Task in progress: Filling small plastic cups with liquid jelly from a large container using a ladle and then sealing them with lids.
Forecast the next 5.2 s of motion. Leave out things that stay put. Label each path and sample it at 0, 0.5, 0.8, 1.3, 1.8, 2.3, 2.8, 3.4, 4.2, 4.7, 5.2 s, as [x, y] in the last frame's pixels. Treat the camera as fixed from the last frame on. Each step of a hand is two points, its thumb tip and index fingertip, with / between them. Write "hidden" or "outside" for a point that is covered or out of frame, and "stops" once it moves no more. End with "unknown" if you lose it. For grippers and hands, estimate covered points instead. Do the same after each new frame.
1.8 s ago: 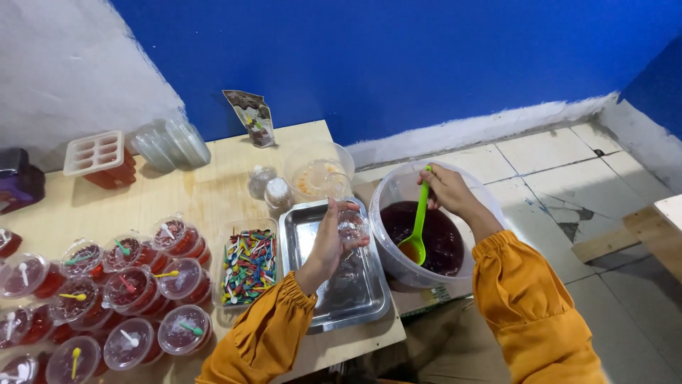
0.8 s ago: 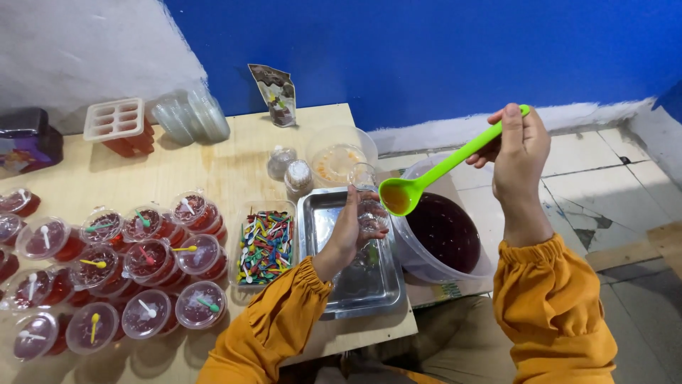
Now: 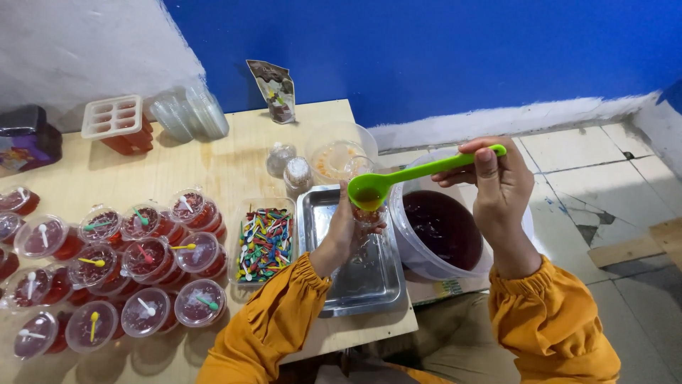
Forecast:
green plastic ladle: [416, 172] [431, 172] [480, 166] [450, 204] [457, 211] [480, 183] [433, 171] [425, 172] [433, 173] [411, 228] [367, 245]
small clear cup with hinged lid: [369, 215] [369, 217] [372, 217] [372, 220] [372, 217] [373, 219] [372, 223] [371, 220] [371, 219] [358, 214] [339, 219]
left hand: [340, 183]/[378, 198] [343, 184]/[380, 199] [352, 186]/[385, 197] [352, 186]/[385, 196] [354, 186]/[385, 197] [357, 188]/[388, 199] [349, 188]/[384, 196] [348, 186]/[381, 202] [350, 186]/[379, 196] [343, 183]/[369, 188] [325, 190]/[351, 190]
right hand: [495, 148]/[468, 151] [523, 154]/[493, 156] [575, 138]/[545, 145] [467, 174]/[461, 181] [506, 162]/[491, 175] [551, 126]/[530, 141] [502, 118]/[482, 134] [494, 145]/[473, 149] [514, 148]/[490, 154] [453, 166]/[440, 174] [367, 189]/[374, 174]

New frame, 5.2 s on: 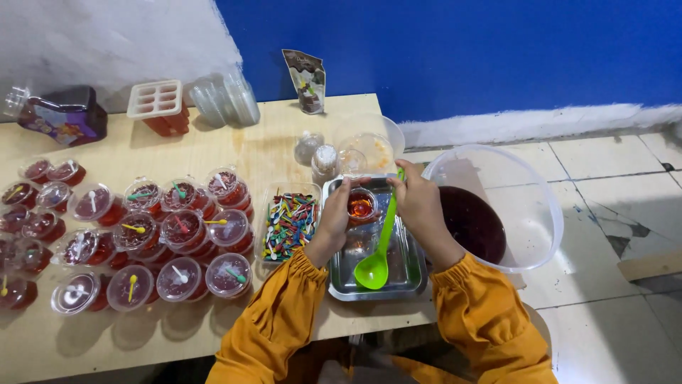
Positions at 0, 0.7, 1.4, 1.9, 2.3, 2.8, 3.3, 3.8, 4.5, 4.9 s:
left hand: [348, 176]/[373, 178] [336, 181]/[371, 187] [338, 184]/[360, 185] [341, 184]/[360, 185] [344, 186]/[362, 187] [349, 185]/[367, 188] [356, 183]/[369, 191] [354, 187]/[360, 186] [355, 188]/[361, 182] [355, 189]/[363, 180]
right hand: [389, 178]/[396, 165] [387, 166]/[361, 172] [355, 199]/[363, 181] [361, 192]/[369, 208] [361, 192]/[367, 214] [365, 195]/[372, 212] [373, 186]/[380, 205] [374, 186]/[379, 204] [373, 186]/[369, 199] [371, 190]/[367, 197]

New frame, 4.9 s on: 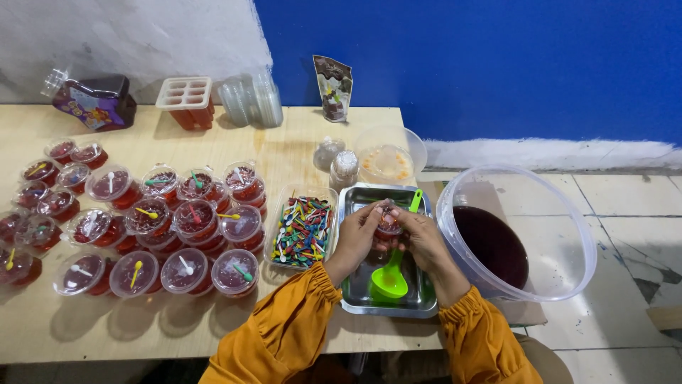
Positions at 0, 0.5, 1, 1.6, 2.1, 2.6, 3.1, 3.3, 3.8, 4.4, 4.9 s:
small clear cup with hinged lid: [388, 222] [387, 222] [380, 220] [379, 226] [374, 231] [367, 233] [360, 235] stops
left hand: [378, 207]/[385, 199] [374, 207]/[381, 200] [371, 207]/[367, 208] [371, 227]/[369, 212] [367, 221]/[366, 208] [316, 217]/[313, 212] [299, 229]/[301, 227] [296, 226]/[301, 227] [301, 228]/[300, 222] [305, 220]/[303, 219] [307, 220]/[304, 216]
right hand: [392, 209]/[387, 217] [391, 208]/[384, 210] [389, 211]/[390, 197] [389, 216]/[389, 207] [384, 221]/[383, 211] [351, 222]/[349, 212] [315, 217]/[319, 217] [312, 214]/[319, 219] [313, 215]/[314, 220] [317, 213]/[314, 210] [344, 200]/[335, 190]

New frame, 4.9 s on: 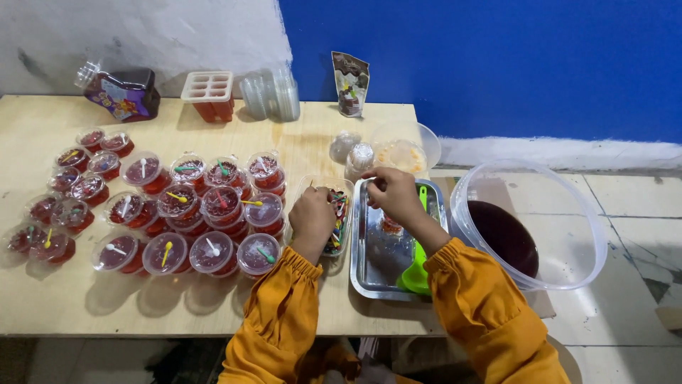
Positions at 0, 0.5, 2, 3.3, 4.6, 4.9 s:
small clear cup with hinged lid: [391, 223] [397, 216] [397, 210] [395, 214] [391, 204] [375, 195]
tiny blue plastic spoon: hidden hidden hidden hidden [389, 204] [374, 194]
left hand: [332, 207]/[328, 203] [369, 207]/[371, 196] [385, 209]/[383, 208] [384, 215]/[386, 208] [379, 195]/[384, 181] [361, 193]/[361, 180]
right hand: [370, 187]/[361, 177] [400, 201]/[392, 193] [395, 205]/[395, 197] [401, 210]/[400, 205] [408, 198]/[403, 192] [393, 188]/[390, 182]

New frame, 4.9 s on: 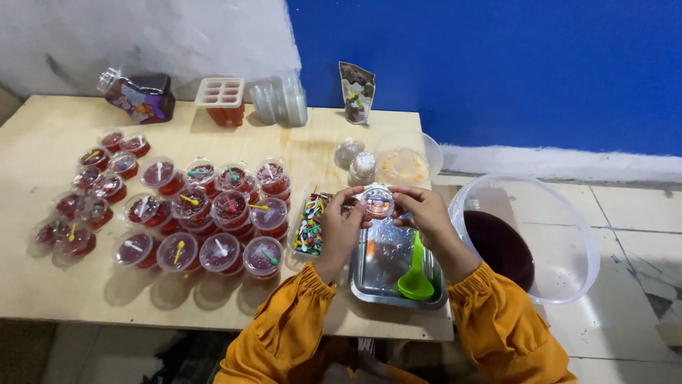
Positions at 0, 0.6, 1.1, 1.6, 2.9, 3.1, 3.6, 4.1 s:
small clear cup with hinged lid: [376, 202] [253, 213] [224, 217] [223, 214] [275, 211] stops
tiny blue plastic spoon: [376, 199] [255, 209] [225, 212] [223, 210] [273, 207] stops
small clear cup with hinged lid: [363, 164] [363, 164] [363, 164] [363, 164] [369, 161] [371, 160] [390, 147] [409, 201]
left hand: [362, 201]/[362, 188] [257, 218]/[250, 199] [233, 224]/[228, 209] [242, 214]/[242, 203] [369, 182]/[348, 148] [368, 182]/[349, 148] [377, 174]/[352, 139] [397, 186]/[402, 172]
right hand: [393, 197]/[391, 190] [293, 193]/[292, 185] [268, 202]/[268, 195] [270, 201]/[269, 194] [359, 167]/[376, 155] [358, 166]/[376, 156] [392, 142]/[400, 139] [428, 191]/[400, 198]

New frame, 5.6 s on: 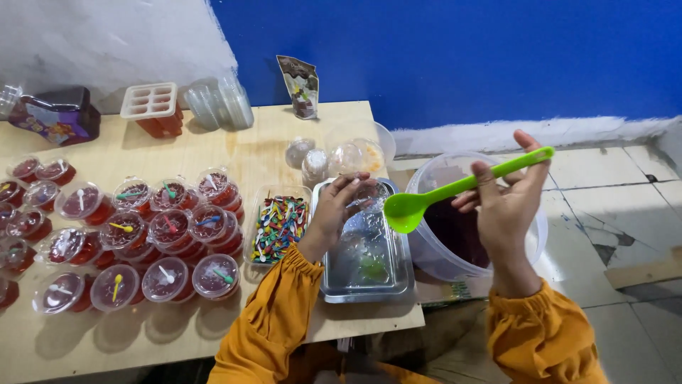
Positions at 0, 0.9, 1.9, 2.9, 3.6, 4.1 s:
green plastic ladle: [458, 187] [448, 209] [446, 200] [453, 200] [448, 222] [449, 211]
small clear cup with hinged lid: [362, 193] [383, 204] stops
left hand: [358, 181]/[366, 174] [384, 193]/[391, 191] stops
right hand: [482, 160]/[525, 134] [449, 215]/[446, 210] [453, 204]/[452, 197] [457, 192]/[458, 188] [454, 192]/[451, 199] [463, 180]/[460, 186]

